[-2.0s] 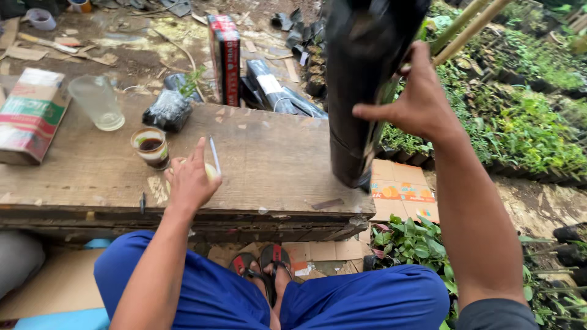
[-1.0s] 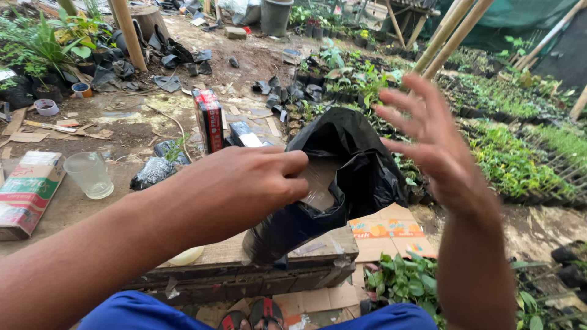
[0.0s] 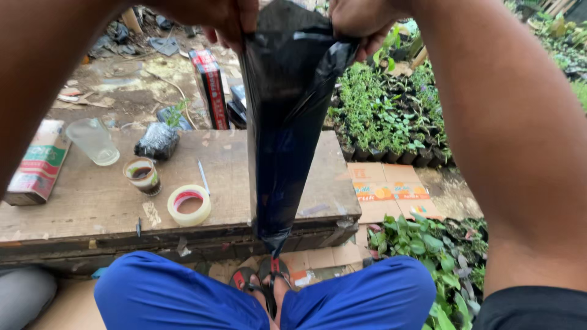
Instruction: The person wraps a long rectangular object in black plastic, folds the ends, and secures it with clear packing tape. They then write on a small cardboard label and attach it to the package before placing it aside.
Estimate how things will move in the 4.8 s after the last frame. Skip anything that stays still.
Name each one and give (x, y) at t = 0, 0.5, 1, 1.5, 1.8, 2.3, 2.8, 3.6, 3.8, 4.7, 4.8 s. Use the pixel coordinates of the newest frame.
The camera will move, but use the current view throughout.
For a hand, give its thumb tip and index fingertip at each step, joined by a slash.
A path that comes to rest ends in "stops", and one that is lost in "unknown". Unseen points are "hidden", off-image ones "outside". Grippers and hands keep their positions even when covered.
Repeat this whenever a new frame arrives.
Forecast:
long box wrapped in black plastic: (284, 128) (277, 134) (275, 131) (274, 132) (279, 136) (276, 136) (274, 141) (272, 151) (271, 156) (272, 153) (266, 148)
left hand: (243, 36)/(250, 38) (235, 59)/(241, 57) (233, 37)/(248, 44) (248, 50)/(253, 47) (252, 52)/(259, 48) (255, 52)/(262, 52) (259, 55)/(269, 55) (276, 63)/(283, 61) (284, 77)/(281, 51) (276, 83)/(253, 46) (263, 77)/(239, 38)
right hand: (344, 30)/(346, 50) (326, 51)/(334, 66) (371, 12)/(332, 27) (323, 98)/(327, 34) (316, 102)/(337, 86) (322, 102)/(342, 69) (295, 63)/(304, 78) (307, 112)/(308, 62) (300, 106)/(298, 68) (282, 72)/(281, 59) (288, 63)/(281, 68)

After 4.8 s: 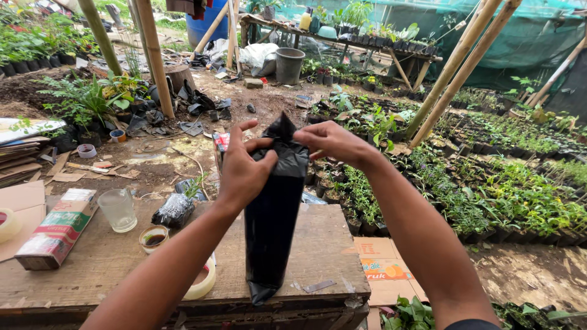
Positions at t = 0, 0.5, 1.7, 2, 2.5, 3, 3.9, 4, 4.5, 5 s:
long box wrapped in black plastic: (274, 215) (274, 216) (278, 224) (277, 222) (276, 222) (269, 215) (296, 217) (297, 220) (272, 222) (276, 237)
roll of clear packing tape: (199, 279) (199, 279) (199, 279) (199, 279) (199, 279) hidden hidden hidden (329, 272) (268, 111)
left hand: (274, 154)/(256, 123) (270, 169)/(272, 159) (281, 175)/(286, 156) (280, 170)/(265, 157) (283, 174)/(285, 171) (276, 156)/(248, 137) (335, 164)/(331, 145) (335, 162)/(331, 143) (294, 153)/(281, 141) (300, 164)/(284, 159)
right hand: (296, 142)/(289, 144) (285, 170)/(288, 128) (286, 167)/(280, 150) (286, 166)/(281, 149) (283, 170)/(280, 137) (280, 150)/(274, 145) (213, 298)/(222, 303) (212, 295)/(221, 299) (350, 280)/(354, 258) (269, 109)/(286, 105)

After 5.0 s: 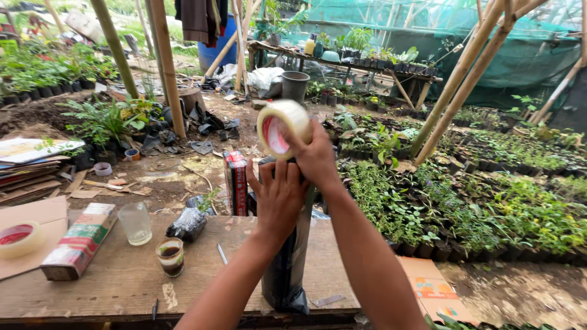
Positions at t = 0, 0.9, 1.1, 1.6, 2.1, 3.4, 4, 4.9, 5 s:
long box wrapped in black plastic: (287, 243) (290, 233) (290, 233) (290, 233) (290, 233) (288, 236) (281, 217) (251, 225) (251, 226)
roll of clear packing tape: (283, 128) (300, 141) (296, 140) (295, 139) (298, 139) (292, 144) (323, 165) (278, 221) (280, 226)
left hand: (309, 176)/(294, 171) (302, 114)/(277, 112) (299, 112)/(273, 105) (282, 108)/(280, 104) (288, 108)/(274, 107) (314, 186)/(249, 135) (288, 163)/(263, 114) (249, 234)/(279, 192) (253, 246)/(279, 195)
right hand: (282, 127)/(296, 124) (297, 147)/(307, 132) (293, 147)/(302, 132) (292, 147)/(299, 130) (297, 144)/(299, 136) (318, 122)/(296, 131) (330, 132)/(324, 151) (307, 187)/(280, 203) (306, 210)/(278, 209)

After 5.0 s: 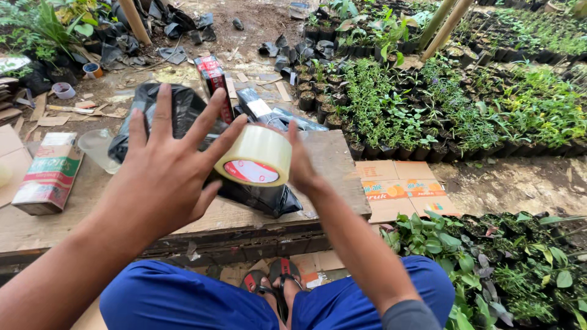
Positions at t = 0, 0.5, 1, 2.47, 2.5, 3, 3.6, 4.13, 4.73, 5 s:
long box wrapped in black plastic: (216, 160) (171, 184) (294, 157) (299, 176) (300, 176) (293, 173) (295, 177) (300, 173) (288, 170) (286, 162)
roll of clear packing tape: (254, 157) (200, 150) (246, 135) (252, 148) (252, 148) (319, 153) (392, 171) (386, 186) (388, 187) (395, 164)
left hand: (221, 185)/(243, 118) (178, 195)/(162, 116) (245, 169)/(221, 120) (228, 153)/(228, 152) (229, 152)/(228, 152) (228, 151)/(228, 152) (229, 152)/(228, 152) (245, 152)/(234, 144) (371, 200)/(392, 157) (370, 188)/(389, 132)
right hand: (294, 132)/(260, 133) (277, 179)/(269, 186) (380, 148)/(371, 155) (263, 160)/(257, 144) (263, 160)/(256, 144) (319, 159)/(319, 152) (393, 156)/(391, 168) (388, 173)/(381, 179) (396, 173)/(385, 177) (407, 149)/(389, 154)

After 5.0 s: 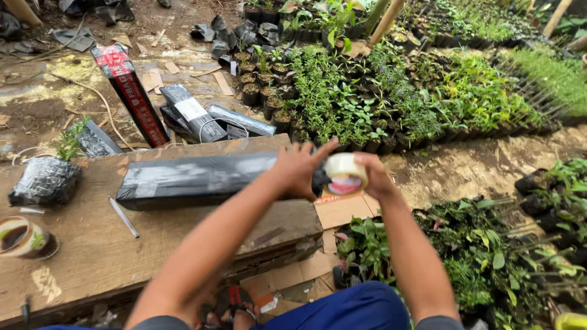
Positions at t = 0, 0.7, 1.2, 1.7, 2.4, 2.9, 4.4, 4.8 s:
long box wrapped in black plastic: (216, 179) (178, 209) (171, 205) (171, 203) (136, 215) (130, 220) (216, 174) (225, 181)
roll of clear packing tape: (344, 174) (188, 53) (117, 28) (223, 95) (243, 141) (236, 173) (141, 140) (156, 157)
left hand: (316, 206)/(336, 140) (167, 181)/outside (197, 90)/outside (204, 136)/outside (176, 149)/(203, 71) (147, 184)/(146, 84) (144, 179)/(88, 119) (162, 184)/(123, 145)
right hand: (357, 158)/(338, 162) outside outside outside/(220, 45) (248, 71)/(251, 115) (256, 120)/(244, 153) (311, 161)/(335, 152) (299, 163)/(324, 144)

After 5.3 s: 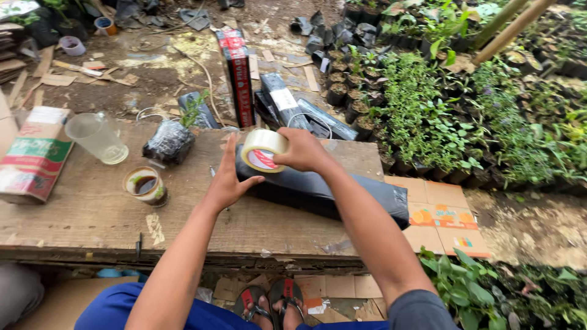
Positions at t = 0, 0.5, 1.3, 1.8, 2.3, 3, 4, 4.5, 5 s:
long box wrapped in black plastic: (316, 186) (311, 194) (309, 190) (299, 191) (306, 189) (311, 192) (306, 194) stops
roll of clear packing tape: (264, 151) (264, 154) (444, 192) (434, 211) (421, 221) (427, 235) (445, 235) (448, 234) (440, 217)
small metal cutter blade: (338, 246) (338, 246) (338, 246) (338, 246) (338, 246) (338, 246) (406, 242) (444, 241) hidden
left hand: (260, 181)/(230, 135) (237, 147)/(243, 150) (244, 148)/(244, 151) (242, 145)/(243, 148) (248, 151)/(247, 136) (431, 253)/(416, 204) (425, 233)/(436, 232) (429, 232)/(442, 229) (421, 225)/(427, 214)
right hand: (270, 162)/(276, 140) (276, 165)/(272, 148) (444, 185)/(442, 187) (437, 196)/(438, 207) (430, 206)/(417, 209) (431, 216)/(423, 219) (346, 271)/(342, 256) (450, 246)/(450, 246) (467, 256)/(448, 263)

